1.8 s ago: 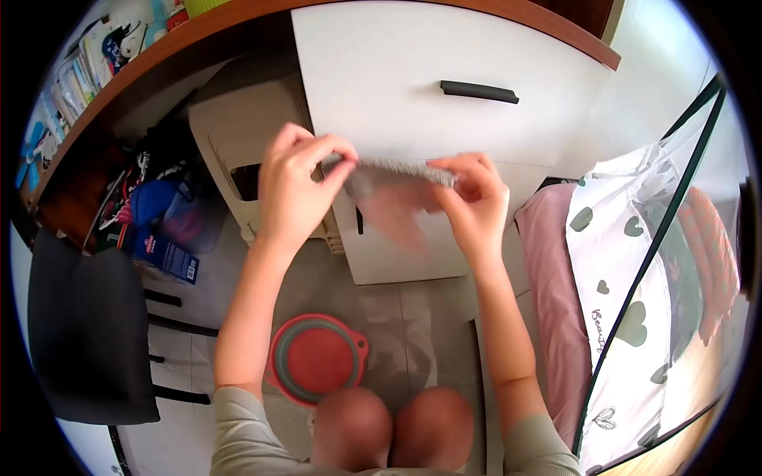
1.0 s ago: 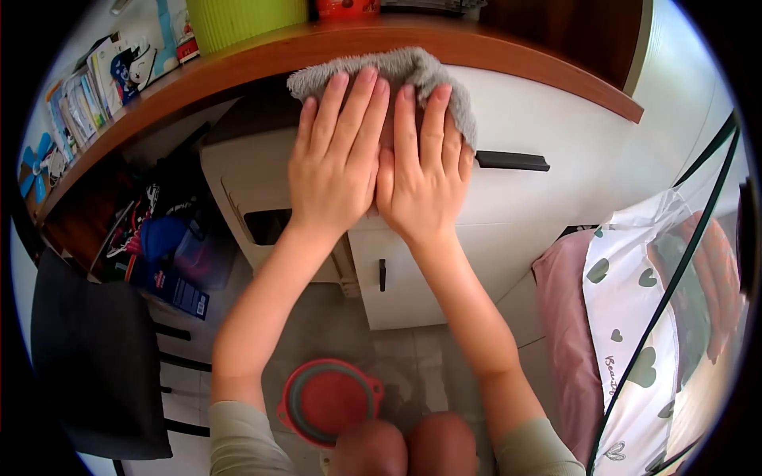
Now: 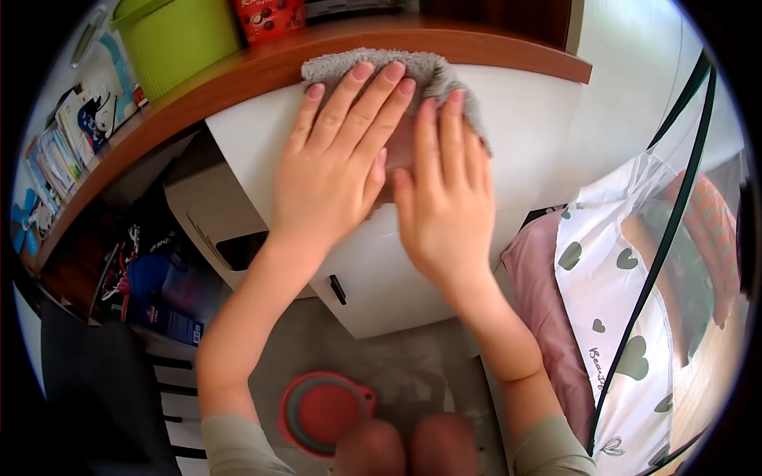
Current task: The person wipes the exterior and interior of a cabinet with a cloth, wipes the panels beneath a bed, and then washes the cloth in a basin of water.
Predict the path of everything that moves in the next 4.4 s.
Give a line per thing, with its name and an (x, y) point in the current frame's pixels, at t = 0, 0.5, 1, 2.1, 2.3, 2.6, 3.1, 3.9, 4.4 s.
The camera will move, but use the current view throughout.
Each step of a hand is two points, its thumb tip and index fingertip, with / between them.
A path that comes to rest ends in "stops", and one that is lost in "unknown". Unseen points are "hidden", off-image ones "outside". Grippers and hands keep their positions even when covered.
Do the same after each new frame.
grey and pink cleaning cloth: (407, 109) (448, 147) (554, 116) (331, 221) (337, 238) (335, 268) (335, 286) (347, 290) (384, 267)
left hand: (376, 146)/(399, 86) (430, 198)/(441, 150) (508, 162)/(533, 116) (313, 272)/(304, 233) (299, 283)/(309, 251) (309, 309)/(319, 280) (345, 332)/(327, 295) (358, 328)/(348, 301) (385, 298)/(379, 273)
right hand: (410, 170)/(433, 109) (449, 168)/(456, 149) (556, 128)/(559, 96) (319, 257)/(291, 223) (337, 264)/(315, 248) (359, 279)/(338, 276) (349, 297)/(339, 287) (368, 307)/(359, 294) (392, 290)/(390, 267)

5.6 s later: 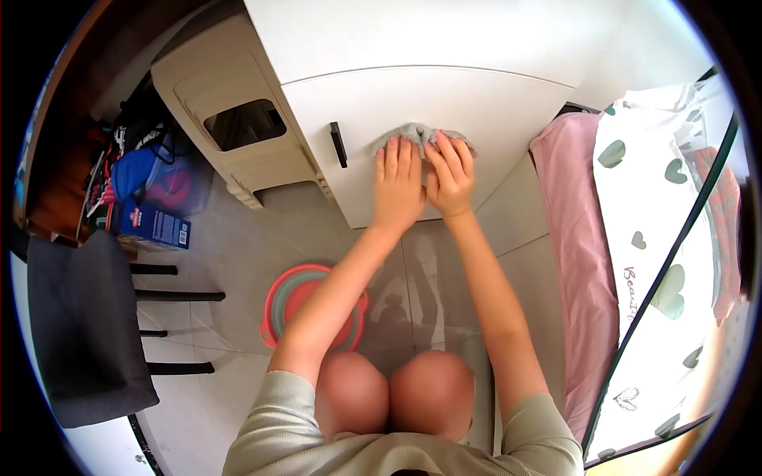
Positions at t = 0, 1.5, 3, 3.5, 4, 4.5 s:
grey and pink cleaning cloth: (419, 138) (416, 121) (498, 98) (523, 82) (467, 171) (401, 174)
left hand: (421, 176)/(410, 143) (426, 156)/(425, 126) (471, 139)/(476, 109) (497, 122)/(502, 91) (443, 193)/(450, 171) (403, 204)/(397, 186)
right hand: (436, 162)/(428, 144) (402, 178)/(436, 147) (474, 116)/(497, 87) (503, 96)/(531, 65) (447, 175)/(480, 155) (400, 178)/(388, 160)

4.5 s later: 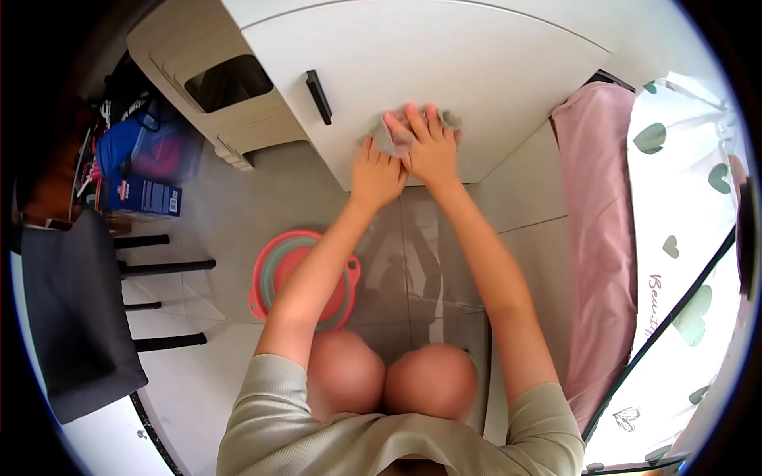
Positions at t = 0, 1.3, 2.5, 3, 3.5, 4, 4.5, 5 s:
grey and pink cleaning cloth: (399, 133) (343, 149) (425, 169) (490, 122) (485, 182) (480, 171) (470, 169) (457, 188)
left hand: (401, 168)/(395, 148) (369, 172)/(351, 148) (406, 192)/(409, 175) (459, 145)/(460, 134) (457, 189)/(480, 177) (438, 197)/(461, 180) (462, 170)/(462, 173) (447, 183)/(447, 185)
right hand: (397, 139)/(383, 117) (377, 145)/(350, 134) (419, 176)/(430, 160) (479, 121)/(496, 114) (443, 183)/(452, 179) (479, 173)/(485, 169) (481, 170)/(484, 170) (466, 183)/(465, 183)

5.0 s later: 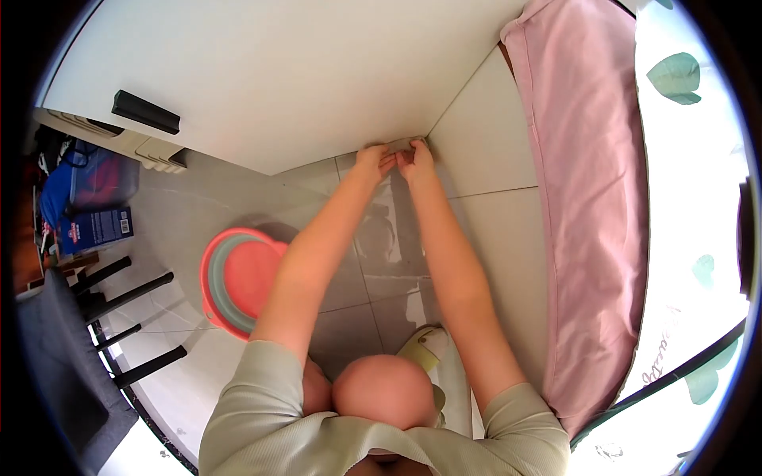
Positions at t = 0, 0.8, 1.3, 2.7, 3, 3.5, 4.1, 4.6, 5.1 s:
grey and pink cleaning cloth: (400, 146) (362, 153) (309, 150) (302, 150) (314, 155) (306, 156) (275, 172) (301, 170) (371, 153)
left hand: (387, 143)/(388, 144) (350, 151)/(350, 152) (302, 153)/(300, 152) (287, 151)/(287, 153) (300, 156)/(298, 160) (293, 157)/(291, 157) (268, 172)/(263, 170) (287, 172)/(289, 168) (352, 151)/(357, 146)
right hand: (411, 138)/(410, 139) (372, 144)/(374, 144) (325, 141)/(335, 140) (312, 141)/(317, 149) (325, 151)/(327, 159) (318, 147)/(322, 156) (280, 166)/(288, 163) (315, 163)/(315, 161) (387, 146)/(390, 142)

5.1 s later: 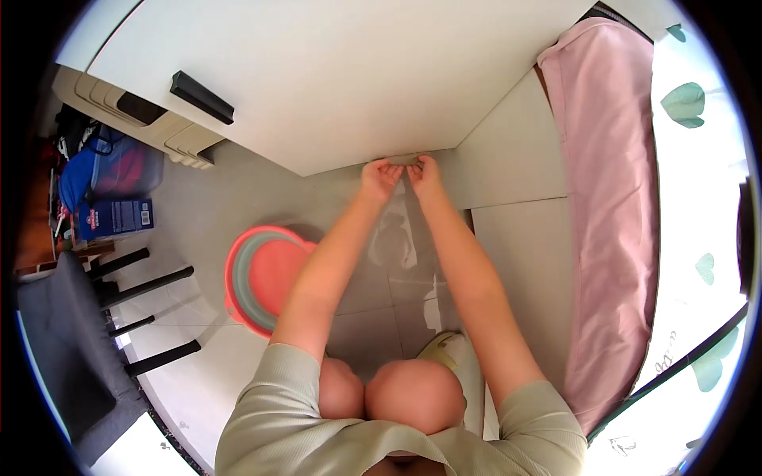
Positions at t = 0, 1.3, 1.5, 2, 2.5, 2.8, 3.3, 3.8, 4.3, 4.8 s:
grey and pink cleaning cloth: (402, 161) (247, 146) (207, 128) (204, 158) (313, 320) outside (634, 473) hidden (689, 420) hidden
white cabinet door with black handle: (351, 69) (351, 69) (346, 57) (343, 62) (410, 129) (488, 170) (583, 253) stops
left hand: (385, 158)/(390, 154) (245, 179)/(189, 136) (224, 163)/(156, 123) (193, 189)/(148, 141) (296, 380)/(192, 285) (393, 438)/(327, 398) unknown
right hand: (418, 155)/(420, 152) (254, 134)/(253, 111) (187, 125)/(210, 97) (196, 151)/(206, 146) (294, 311)/(306, 310) outside outside/(656, 457) unknown

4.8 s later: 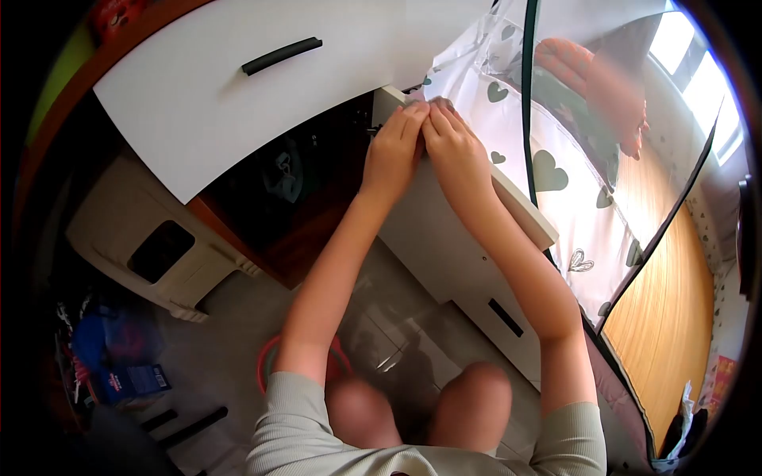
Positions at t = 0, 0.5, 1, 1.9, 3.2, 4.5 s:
grey and pink cleaning cloth: (426, 107) (397, 97) (395, 136) (421, 154) (498, 224) (443, 188)
left hand: (421, 135)/(427, 106) (403, 134)/(383, 114) (407, 165)/(387, 131) (441, 187)/(429, 155) (523, 262)/(510, 228) (479, 219)/(464, 190)
right hand: (434, 134)/(433, 114) (398, 142)/(388, 128) (413, 175)/(407, 165) (434, 226)/(435, 185) (514, 293)/(516, 266) (450, 252)/(452, 211)

